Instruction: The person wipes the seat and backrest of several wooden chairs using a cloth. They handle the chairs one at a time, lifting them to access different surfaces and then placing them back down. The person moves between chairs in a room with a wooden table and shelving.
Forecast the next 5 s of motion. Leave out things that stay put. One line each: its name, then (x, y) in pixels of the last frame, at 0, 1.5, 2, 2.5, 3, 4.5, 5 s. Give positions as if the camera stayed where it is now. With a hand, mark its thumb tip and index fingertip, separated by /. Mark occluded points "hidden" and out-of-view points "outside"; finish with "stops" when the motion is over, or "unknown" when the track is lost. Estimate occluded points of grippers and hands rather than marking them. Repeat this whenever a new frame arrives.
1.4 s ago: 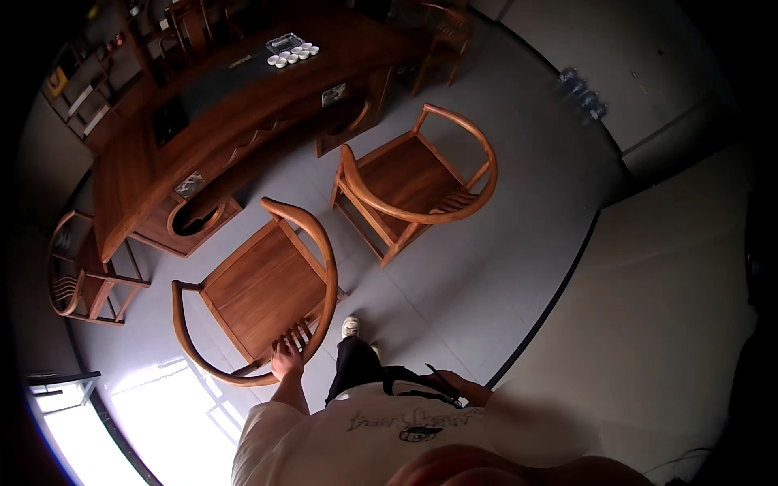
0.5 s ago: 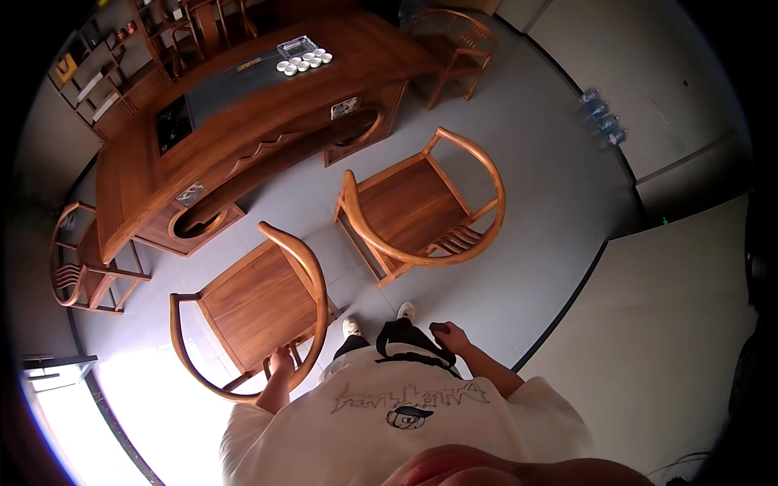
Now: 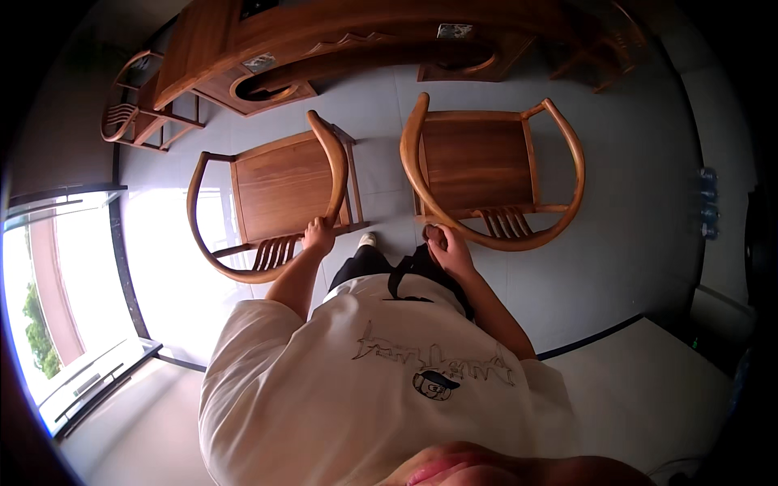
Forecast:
brown cleaning cloth: (434, 234) (426, 106) (424, 89) (406, 139) (438, 220) (573, 165) (560, 132)
left hand: (333, 224)/(322, 221) (353, 184)/(333, 182) (349, 184)/(330, 182) (345, 183)/(327, 180) (342, 177)/(322, 168) (400, 172)/(374, 159) (403, 171)/(379, 160)
right hand: (431, 242)/(436, 228) (419, 109)/(435, 95) (421, 94)/(430, 94) (399, 151)/(421, 127) (442, 235)/(446, 213) (569, 170)/(583, 160) (556, 137)/(565, 119)

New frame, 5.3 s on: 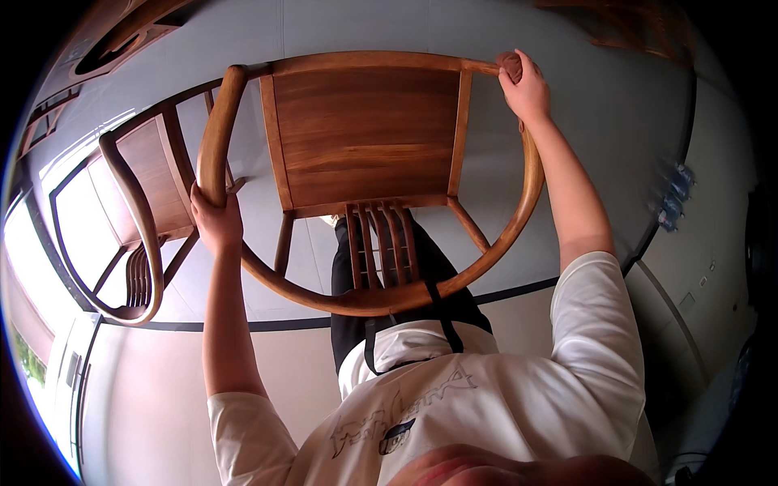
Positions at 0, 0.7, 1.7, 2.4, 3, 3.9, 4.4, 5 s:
brown cleaning cloth: (511, 66) (333, 70) (276, 159) (448, 143) (422, 180) (320, 200) (323, 146) (442, 147)
right hand: (503, 69)/(518, 50) (319, 79)/(331, 53) (283, 165)/(266, 157) (441, 147)/(455, 134) (419, 171)/(437, 184) (331, 212)/(311, 205) (333, 159)/(312, 140) (430, 145)/(454, 136)

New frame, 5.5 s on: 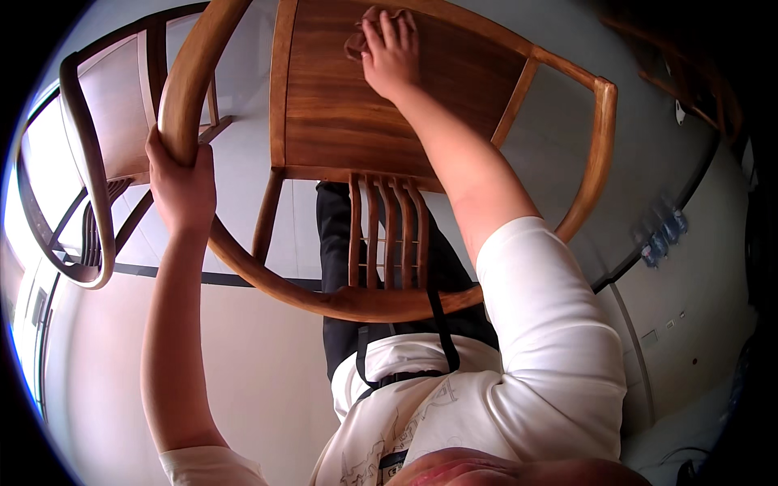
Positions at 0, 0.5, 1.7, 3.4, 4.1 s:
brown cleaning cloth: (374, 33) (418, 2) (403, 177) (578, 159) (551, 305)
left hand: (200, 144)/(161, 126) (200, 144)/(160, 125) (204, 133)/(162, 116) (400, 262)/(394, 239) (492, 156)/(469, 136)
right hand: (365, 50)/(366, 22) (418, 1)/outside (399, 191)/(402, 176) (553, 177)/(567, 160) (555, 297)/(551, 302)

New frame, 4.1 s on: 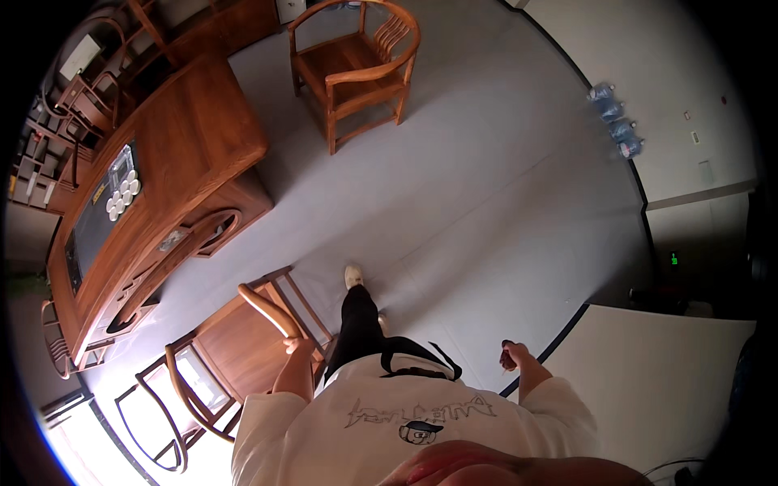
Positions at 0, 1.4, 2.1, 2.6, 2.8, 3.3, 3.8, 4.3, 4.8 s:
brown cleaning cloth: (507, 357) (377, 71) (329, 101) (382, 87) (404, 72) (407, 30) (368, 9) (294, 33) (317, 81)
left hand: (308, 339)/(289, 342) (332, 197)/(332, 198) (331, 150)/(331, 151) (326, 108)/(323, 126) (333, 103)/(327, 119) (340, 99)/(335, 116) (344, 97)/(340, 113) (348, 101)/(347, 113) (344, 92)/(341, 105)
right hand: (503, 347)/(502, 356) (387, 81)/(380, 70) (323, 111)/(316, 104) (391, 95)/(376, 85) (414, 82)/(400, 71) (410, 36)/(412, 25) (371, 14)/(367, 4) (301, 32)/(289, 29) (317, 82)/(307, 86)

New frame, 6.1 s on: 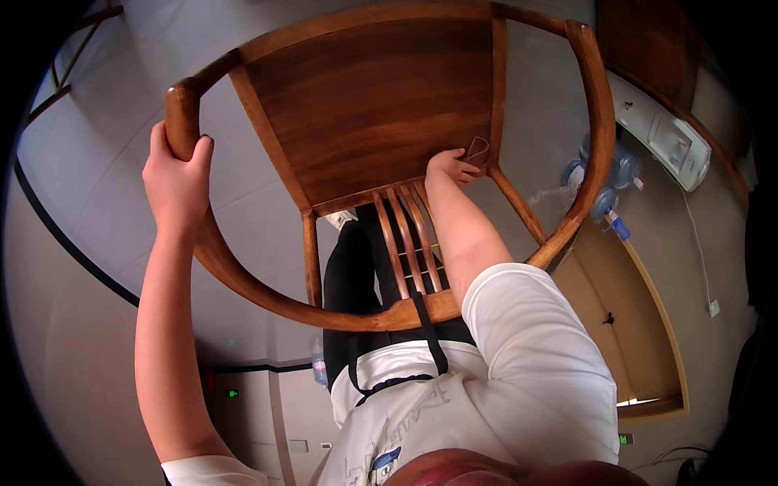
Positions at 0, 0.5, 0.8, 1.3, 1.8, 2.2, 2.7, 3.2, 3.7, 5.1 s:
brown cleaning cloth: (472, 156) (399, 97) (319, 128) (344, 193) (275, 117) (389, 99) (417, 168) (415, 246) (432, 227) (537, 279)
left hand: (202, 137)/(182, 125) (205, 133)/(183, 123) (208, 130)/(186, 122) (221, 126)/(197, 118) (225, 124)/(199, 114) (218, 128)/(193, 119) (208, 128)/(182, 115) (200, 125)/(177, 116) (193, 112)/(163, 97) (360, 297)/(333, 275)
right hand: (464, 149)/(480, 170) (379, 100)/(408, 79) (309, 154)/(302, 121) (353, 202)/(337, 181) (272, 143)/(261, 117) (391, 121)/(372, 100) (426, 186)/(422, 180) (417, 279)/(404, 259) (424, 255)/(424, 241) (556, 271)/(538, 268)

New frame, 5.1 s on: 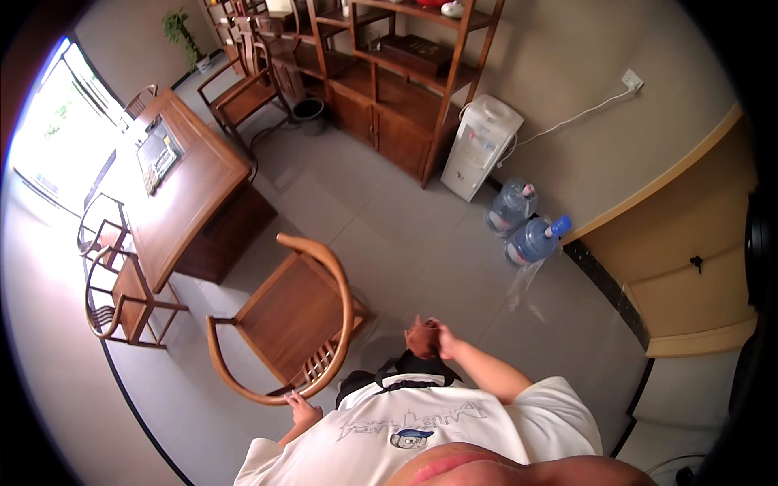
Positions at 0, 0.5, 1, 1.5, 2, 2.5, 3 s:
brown cleaning cloth: (422, 337) (477, 230) (480, 19) (469, 5) (398, 52) (410, 117) (410, 189)
left hand: (317, 410)/(290, 391) (338, 353)/(317, 345) (311, 273)/(310, 276) (319, 220)/(321, 223) (318, 86)/(321, 84) (370, 3)/outside outside
right hand: (429, 319)/(411, 329) (486, 207)/(467, 204) (560, 4)/(522, 6) outside (404, 50)/(391, 52) (417, 110)/(414, 115) (418, 184)/(415, 185)

